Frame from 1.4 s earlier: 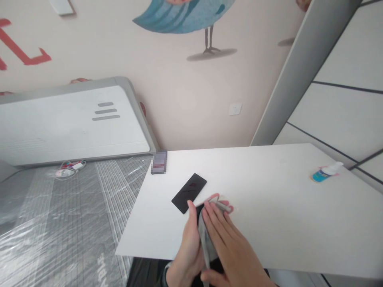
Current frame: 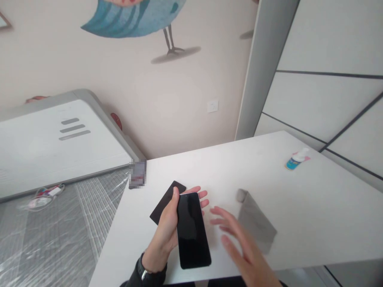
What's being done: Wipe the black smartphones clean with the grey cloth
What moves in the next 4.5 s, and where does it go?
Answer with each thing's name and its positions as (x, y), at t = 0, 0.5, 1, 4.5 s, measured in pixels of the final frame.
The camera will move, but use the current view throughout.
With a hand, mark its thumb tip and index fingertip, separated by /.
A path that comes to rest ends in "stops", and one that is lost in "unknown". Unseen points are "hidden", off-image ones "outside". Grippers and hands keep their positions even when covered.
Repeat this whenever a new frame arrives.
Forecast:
black smartphone with silver edge: (193, 230) (222, 243) (203, 236) (194, 231)
left hand: (179, 187)/(200, 190) (193, 253)/(182, 225) (189, 257)/(177, 226) (186, 252)/(175, 225)
right hand: (224, 232)/(217, 207) (222, 253)/(215, 233) (190, 258)/(204, 223) (252, 250)/(245, 233)

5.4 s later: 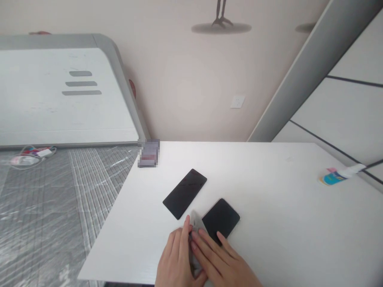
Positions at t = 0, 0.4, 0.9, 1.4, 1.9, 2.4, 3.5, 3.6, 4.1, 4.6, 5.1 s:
black smartphone with silver edge: (217, 224) (211, 231) (214, 231) (214, 231) (214, 231) (214, 231) (236, 194) (230, 192) (234, 185) stops
all-black smartphone: (185, 194) (185, 194) (185, 194) (185, 194) (185, 194) (185, 194) (214, 185) (208, 185) (222, 188) stops
grey cloth: (198, 239) (222, 216) (218, 173) (185, 193) (197, 183) (238, 162) (284, 179) (283, 181) (289, 206) (288, 165) (266, 160)
left hand: (207, 256)/(189, 218) (209, 257)/(191, 216) (178, 217)/(158, 191) (175, 217)/(159, 192) (177, 215)/(159, 191) (170, 213)/(166, 190) (230, 216)/(231, 189) (228, 214)/(221, 190) (259, 199)/(246, 178) (268, 162)/(269, 144) (252, 177)/(251, 178)
right hand: (211, 258)/(200, 229) (218, 243)/(211, 216) (224, 175)/(216, 167) (181, 230)/(177, 197) (188, 219)/(186, 186) (238, 162)/(234, 160) (291, 167)/(275, 169) (290, 168)/(272, 169) (311, 184)/(275, 169) (312, 141)/(282, 146) (295, 170)/(284, 174)

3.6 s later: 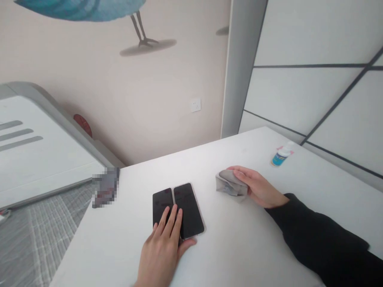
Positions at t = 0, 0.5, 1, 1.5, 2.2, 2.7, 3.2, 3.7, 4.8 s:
black smartphone with silver edge: (189, 210) (175, 208) stops
all-black smartphone: (163, 210) (150, 223) stops
grey cloth: (231, 184) (218, 221) (219, 171) (206, 169) (208, 202) (215, 203) stops
small blue and white spray bottle: (281, 155) (281, 155) (281, 155) (281, 155) (281, 155) (281, 155) (274, 153) (262, 192) (259, 178)
left hand: (191, 236)/(181, 210) (201, 217)/(190, 195) (207, 171)/(207, 151) (201, 190)/(202, 190) (197, 234)/(199, 203) (205, 254)/(211, 223) (239, 228)/(247, 199) (165, 227)/(174, 205) (149, 220)/(156, 203)
right hand: (232, 170)/(225, 172) (216, 198)/(204, 181) (217, 149)/(211, 153) (228, 174)/(226, 178) (205, 207)/(200, 183) (276, 168)/(276, 165) (266, 151)/(268, 145) (251, 180)/(238, 164) (244, 179)/(241, 163)

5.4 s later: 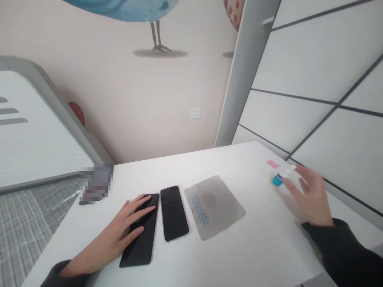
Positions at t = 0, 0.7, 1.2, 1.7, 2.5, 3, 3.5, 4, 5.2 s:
all-black smartphone: (141, 230) (132, 237) (126, 237) (176, 240) (182, 233) (178, 245) (218, 266) (209, 251) (194, 281)
grey cloth: (214, 206) (211, 207) (221, 194) (198, 206) (169, 254) (170, 242) (203, 266) (203, 286) (211, 259)
left hand: (143, 225)/(155, 208) (122, 259)/(107, 223) (114, 258)/(111, 223) (164, 272)/(160, 226) (160, 285)/(155, 246) (160, 275)/(157, 243) outside/(184, 269) outside/(179, 252) outside/(171, 247)
right hand: (282, 178)/(295, 168) (208, 226)/(199, 203) (225, 188)/(220, 192) (196, 218)/(186, 205) outside/(154, 247) outside/(157, 241) outside outside outside/(189, 257)

